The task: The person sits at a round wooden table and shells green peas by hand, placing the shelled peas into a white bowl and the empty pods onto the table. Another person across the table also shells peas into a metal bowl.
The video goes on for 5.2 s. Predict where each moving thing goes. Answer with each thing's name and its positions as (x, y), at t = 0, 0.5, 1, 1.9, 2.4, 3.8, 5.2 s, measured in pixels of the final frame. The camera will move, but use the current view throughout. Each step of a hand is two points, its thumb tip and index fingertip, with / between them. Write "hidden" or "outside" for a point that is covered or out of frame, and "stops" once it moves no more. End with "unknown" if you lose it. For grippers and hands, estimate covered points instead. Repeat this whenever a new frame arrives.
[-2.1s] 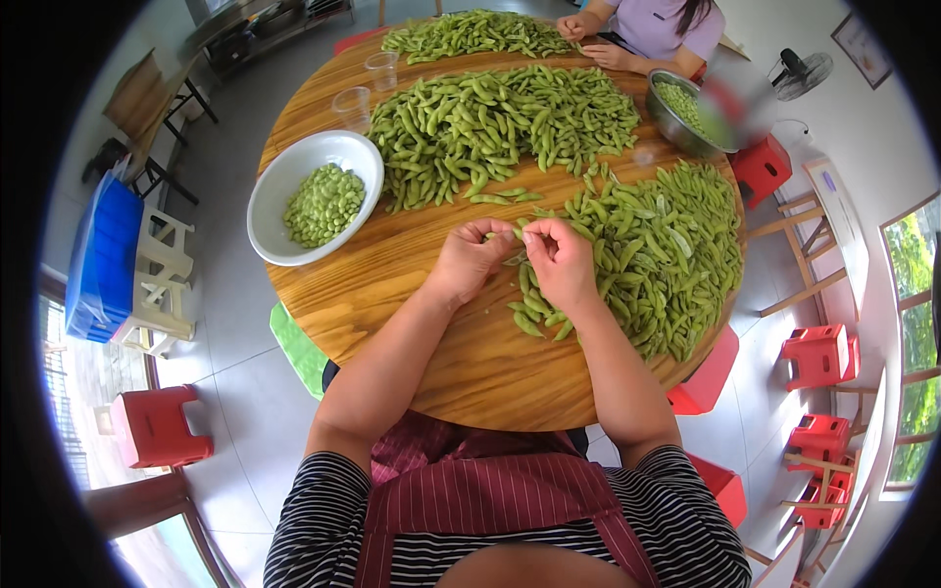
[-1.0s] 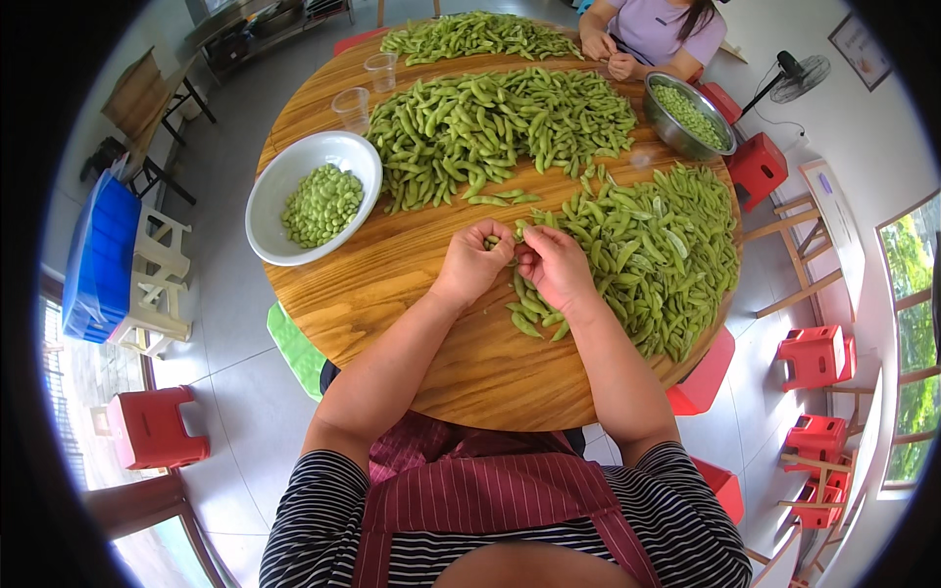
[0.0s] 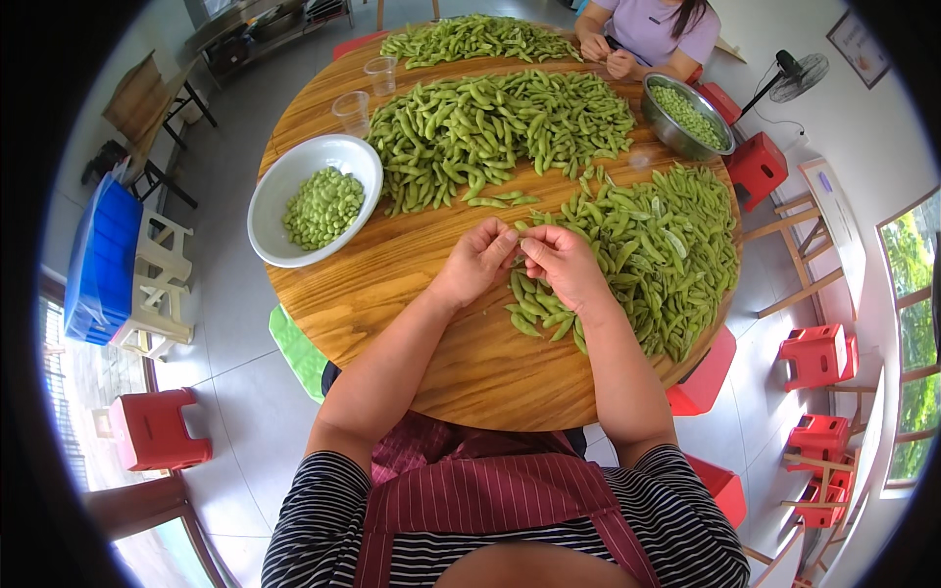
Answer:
green pea pod: (525, 200) (525, 200) (525, 200) (525, 200) (524, 199) (509, 229) (499, 233)
handful of shelled peas: (496, 248) (497, 253) (498, 257) (484, 239) (481, 232) (477, 235) (490, 251)
left hand: (512, 232)/(512, 244) (507, 231)/(509, 238) (502, 232)/(512, 237) (482, 210)/(492, 218) (485, 209)/(492, 210) (498, 227)/(496, 229) (490, 229)/(497, 229)
right hand: (525, 239)/(518, 243) (522, 241)/(522, 244) (517, 243)/(520, 244) (545, 219)/(549, 220) (537, 201)/(537, 194) (526, 225)/(519, 233) (508, 233)/(508, 236)

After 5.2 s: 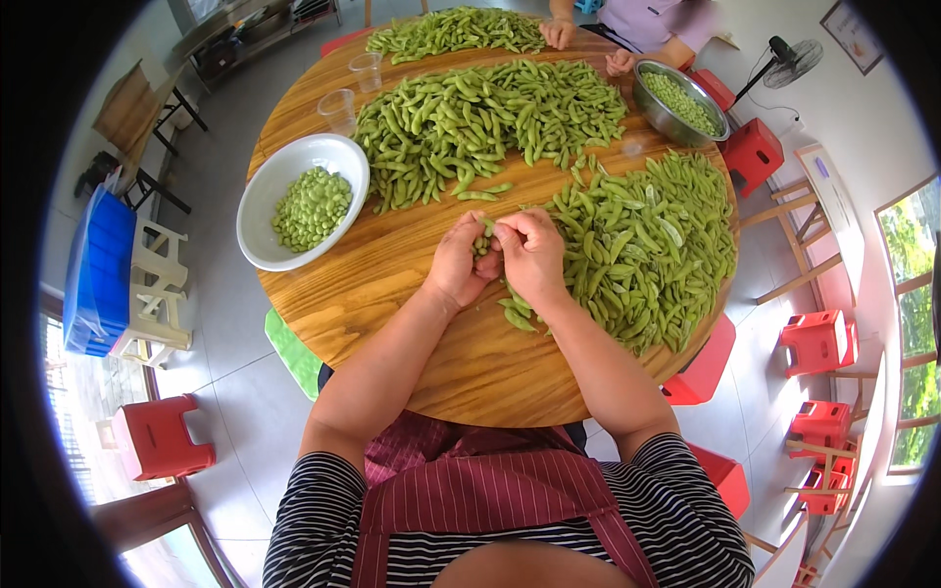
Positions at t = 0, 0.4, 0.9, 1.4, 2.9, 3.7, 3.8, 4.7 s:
green pea pod: (497, 188) (497, 188) (497, 188) (497, 188) (510, 227) (504, 232) (503, 228) (512, 226)
handful of shelled peas: (481, 245) (483, 244) (489, 245) (466, 223) (473, 233) (471, 232) hidden hidden
left hand: (480, 223)/(488, 223) (484, 221)/(499, 227) (496, 226)/(501, 225) (457, 198)/(466, 205) (498, 227)/(500, 224) (493, 229)/(492, 226) (492, 227)/(491, 226) (501, 229)/(502, 231)
right hand: (498, 226)/(499, 229) (500, 225)/(498, 225) (510, 218)/(508, 219) (526, 192)/(528, 190) (517, 232)/(517, 228) (516, 228)/(513, 228) (510, 230)/(509, 230) (521, 220)/(517, 232)

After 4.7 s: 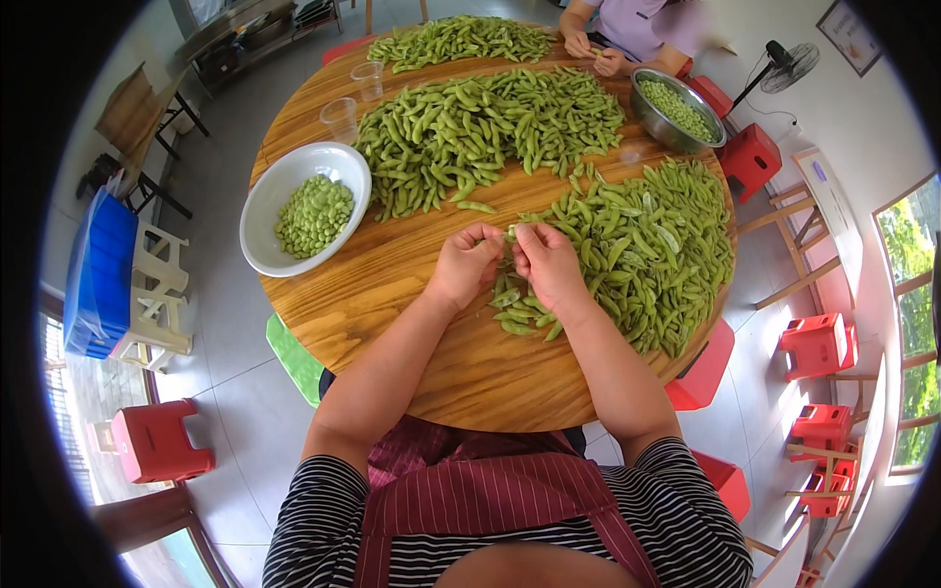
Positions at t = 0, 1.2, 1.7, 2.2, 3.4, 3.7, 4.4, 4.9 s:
green pea pod: (475, 206) hidden (511, 221) (498, 228) (497, 231) (492, 230) (500, 222) (520, 241)
handful of shelled peas: hidden hidden hidden (467, 237) (469, 238) (483, 253) (482, 256) (480, 248)
left hand: (500, 237)/(501, 239) (471, 205)/(479, 220) (496, 226)/(499, 228) (490, 229)/(489, 233) (487, 229)/(487, 236) (486, 235)/(497, 238) stops
right hand: (520, 228)/(517, 240) (499, 207)/(495, 203) (525, 228)/(521, 229) (512, 241)/(515, 234) (515, 232)/(507, 241) (504, 240)/(505, 241) (512, 234)/(510, 231) (504, 246)/(504, 244)

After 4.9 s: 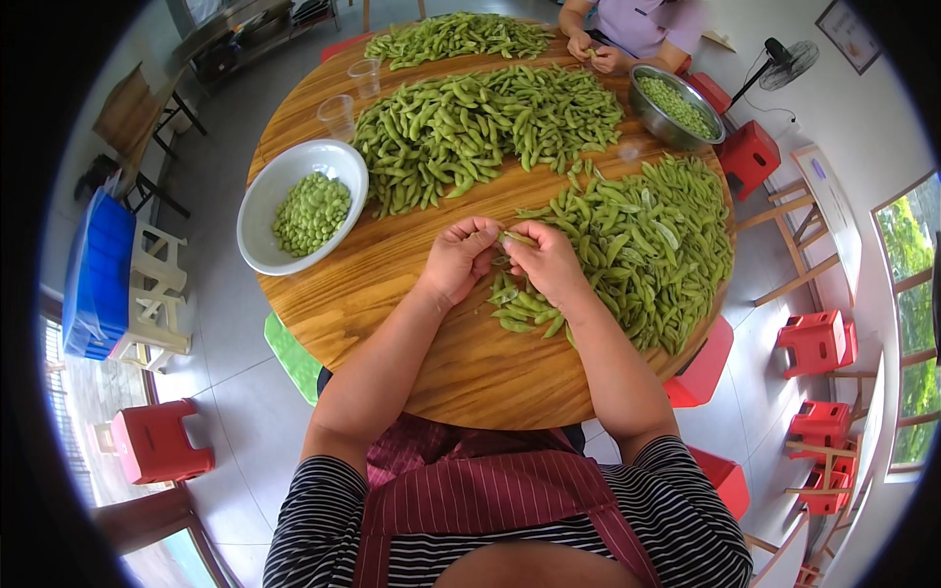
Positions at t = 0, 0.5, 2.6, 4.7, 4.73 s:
right hand: (503, 243)/(502, 241) (515, 243)/(517, 243) (525, 222)/(517, 215) (506, 226)/(505, 234) (505, 227)/(506, 233)

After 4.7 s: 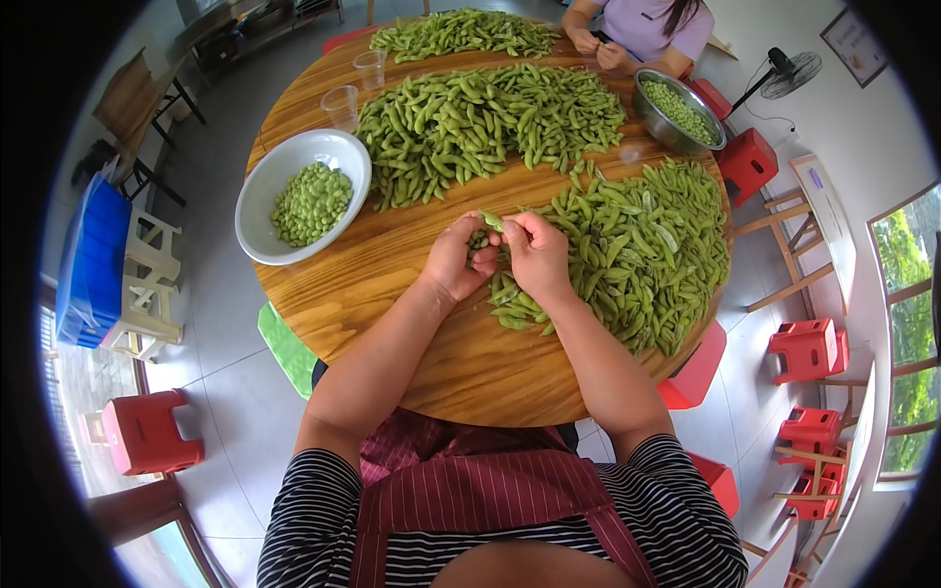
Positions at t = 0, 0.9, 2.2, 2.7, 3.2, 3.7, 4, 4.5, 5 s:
green pea pod: hidden hidden hidden hidden hidden hidden (513, 189) (489, 209) (490, 215)
left hand: (480, 219)/(488, 223) (479, 210)/(491, 216) (320, 135)/(315, 143) (318, 139)/(314, 129) (328, 146)/(312, 159) (413, 175)/(412, 179) (485, 199)/(492, 203) (485, 212)/(489, 219) (486, 221)/(488, 227)
right hand: (507, 223)/(507, 230) (562, 206)/(567, 195) (538, 213)/(538, 206) (537, 217)/(536, 214) (472, 174)/(474, 169) (490, 195)/(493, 196) (530, 198)/(530, 195) (502, 226)/(502, 220) (503, 228)/(500, 223)

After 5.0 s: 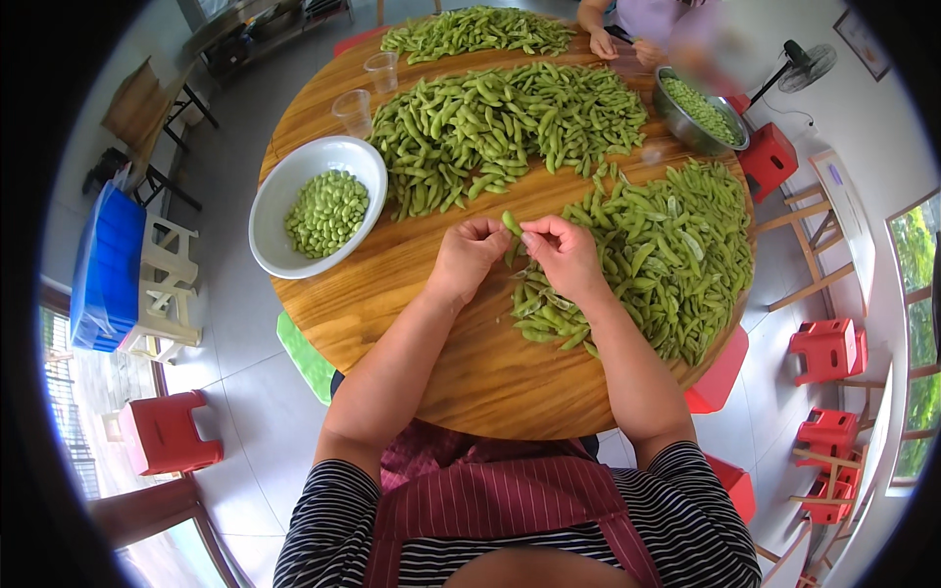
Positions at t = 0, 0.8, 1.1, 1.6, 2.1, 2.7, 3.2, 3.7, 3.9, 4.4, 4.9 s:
green pea pod: hidden hidden hidden hidden hidden (522, 172) (514, 219) (519, 224) (518, 221) (503, 223) (509, 224)
left hand: (508, 229)/(510, 236) (506, 236)/(506, 237) (510, 236)/(512, 236) (510, 230)/(525, 236) (466, 199)/(477, 205) (491, 200)/(499, 207) (514, 225)/(519, 229) (513, 229)/(519, 230) (515, 234)/(519, 236) (502, 231)/(500, 238) (509, 236)/(508, 238)
right hand: (525, 237)/(522, 231) (517, 238)/(515, 237) (536, 220)/(524, 231) (526, 233)/(532, 224) (529, 209)/(530, 206) (525, 191)/(528, 185) (530, 237)/(528, 227) (531, 236)/(533, 230) (529, 238)/(533, 230) (517, 243)/(523, 239) (522, 237)/(522, 238)

